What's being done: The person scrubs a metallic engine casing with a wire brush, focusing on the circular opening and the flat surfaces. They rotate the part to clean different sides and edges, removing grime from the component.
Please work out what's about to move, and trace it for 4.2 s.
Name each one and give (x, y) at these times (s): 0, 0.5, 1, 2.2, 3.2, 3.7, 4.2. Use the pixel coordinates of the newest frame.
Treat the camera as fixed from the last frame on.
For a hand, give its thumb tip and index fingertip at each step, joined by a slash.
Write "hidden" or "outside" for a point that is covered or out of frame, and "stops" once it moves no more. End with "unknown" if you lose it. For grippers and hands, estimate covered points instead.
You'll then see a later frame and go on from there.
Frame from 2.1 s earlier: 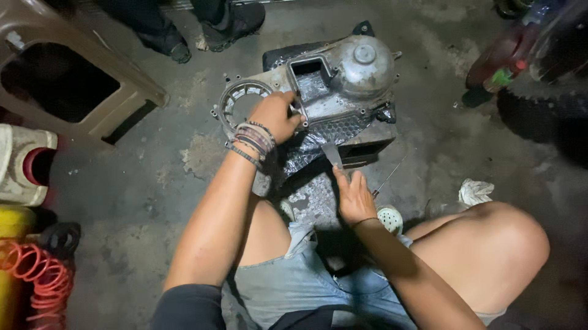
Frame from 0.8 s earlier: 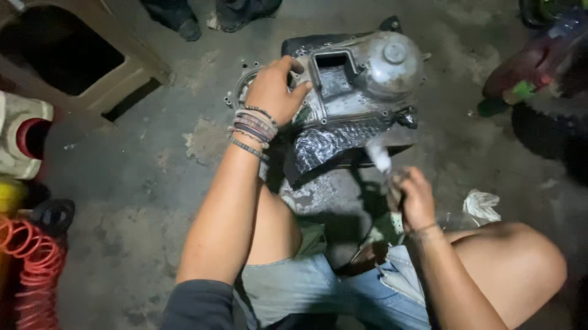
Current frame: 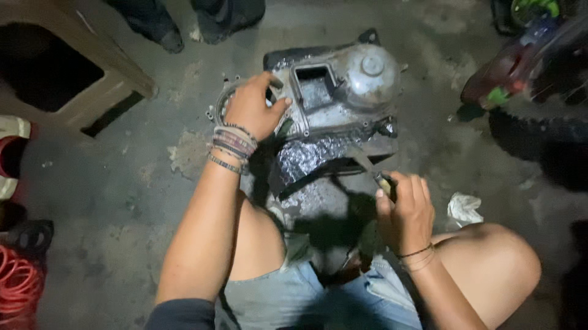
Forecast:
gray metal engine casing: (311, 93) (312, 95) (316, 92) (316, 93) (330, 68) stops
flat metal scraper: (375, 174) (422, 133) (401, 149) (358, 110) (433, 66) (432, 76) (443, 74)
left hand: (286, 100)/(280, 87) (283, 102)/(274, 89) (313, 120)/(309, 107) (301, 75)/(280, 65) (320, 66)/(282, 34) (313, 87)/(280, 48) (313, 95)/(287, 54)
right hand: (378, 192)/(388, 176) (437, 153)/(451, 135) (419, 148)/(410, 146) (367, 121)/(372, 113) (440, 71)/(437, 67) (446, 86)/(444, 76) (460, 83)/(469, 64)

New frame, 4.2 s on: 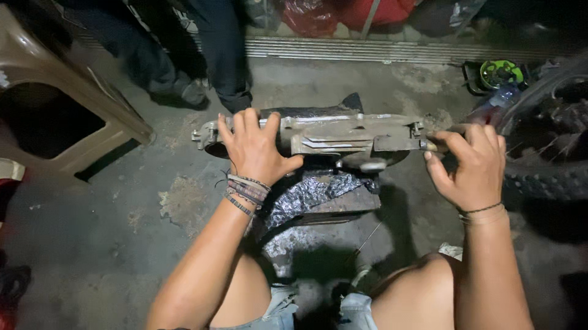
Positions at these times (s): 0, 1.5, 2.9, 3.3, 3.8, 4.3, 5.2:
flat metal scraper: (413, 144) (412, 146) (379, 146) (389, 149) (419, 157) (418, 154) (392, 155)
left hand: (297, 157)/(273, 123) (310, 162)/(284, 117) (303, 163)/(294, 120) stops
right hand: (429, 154)/(435, 138) (425, 155)/(438, 142) (388, 158)/(393, 145) (394, 161)/(404, 148) (424, 170)/(434, 157) (426, 165)/(434, 154) (399, 167)/(412, 157)

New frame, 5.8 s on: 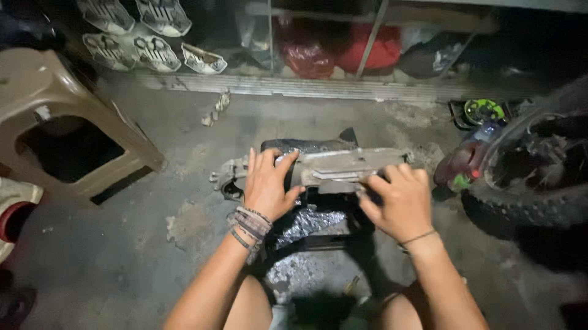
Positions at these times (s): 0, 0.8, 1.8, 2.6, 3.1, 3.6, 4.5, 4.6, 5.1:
flat metal scraper: (355, 187) (348, 190) (396, 177) (412, 167) (393, 175) (403, 178) (378, 177) (385, 177) (373, 177)
right hand: (359, 197)/(368, 187) (354, 203)/(360, 192) (403, 187)/(411, 177) (419, 184)/(429, 170) (398, 188)/(406, 174) (415, 185)/(425, 177) (384, 190)/(393, 175) (391, 188)/(400, 177) (380, 189)/(387, 177)

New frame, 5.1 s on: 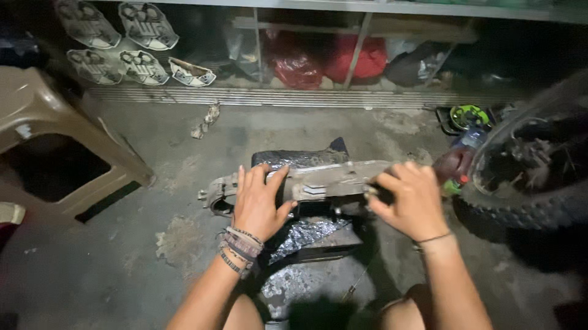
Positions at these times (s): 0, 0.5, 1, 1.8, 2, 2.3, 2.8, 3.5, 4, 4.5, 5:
flat metal scraper: (362, 188) (341, 189) (379, 173) (364, 176) (361, 174) (365, 177) (349, 176) (344, 176) (336, 175) (355, 186) (335, 193)
right hand: (370, 200)/(376, 187) (348, 200)/(354, 189) (388, 184)/(386, 172) (374, 185)/(373, 175) (374, 185)/(373, 175) (376, 186)/(378, 167) (361, 185)/(363, 169) (352, 185)/(356, 174) (348, 187)/(350, 173) (365, 199)/(371, 183) (341, 212)/(348, 208)

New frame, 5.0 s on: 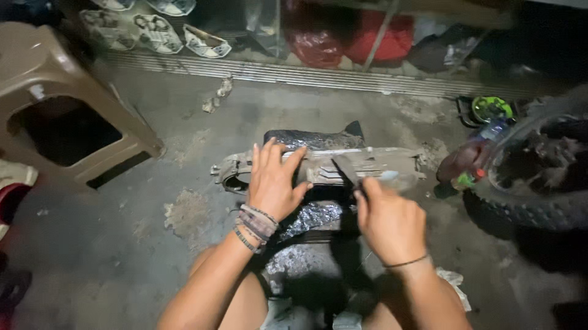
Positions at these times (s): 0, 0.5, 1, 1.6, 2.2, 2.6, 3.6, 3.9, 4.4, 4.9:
flat metal scraper: (353, 178) (360, 172) (355, 172) (357, 170) (354, 172) (354, 171) (337, 179) (332, 178) (368, 171) (379, 178)
right hand: (357, 197)/(365, 194) (361, 203)/(359, 170) (352, 203)/(351, 171) (354, 199)/(350, 167) (350, 198)/(345, 169) (356, 201)/(351, 171) (344, 196)/(336, 174) (337, 198)/(331, 172) (376, 190)/(372, 165) (381, 196)/(381, 176)

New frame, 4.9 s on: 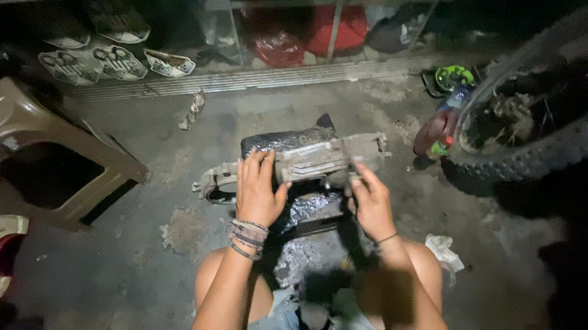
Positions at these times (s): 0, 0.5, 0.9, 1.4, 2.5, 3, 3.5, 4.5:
flat metal scraper: (349, 165) (359, 160) (344, 157) (348, 162) (362, 158) (355, 155) (354, 158) (335, 166)
right hand: (354, 181)/(351, 163) (355, 180)/(352, 160) (349, 179)/(343, 160) (355, 178)/(354, 158) (372, 167)/(362, 150) (365, 168)/(357, 152) (360, 174)/(354, 155) (345, 183)/(334, 161)

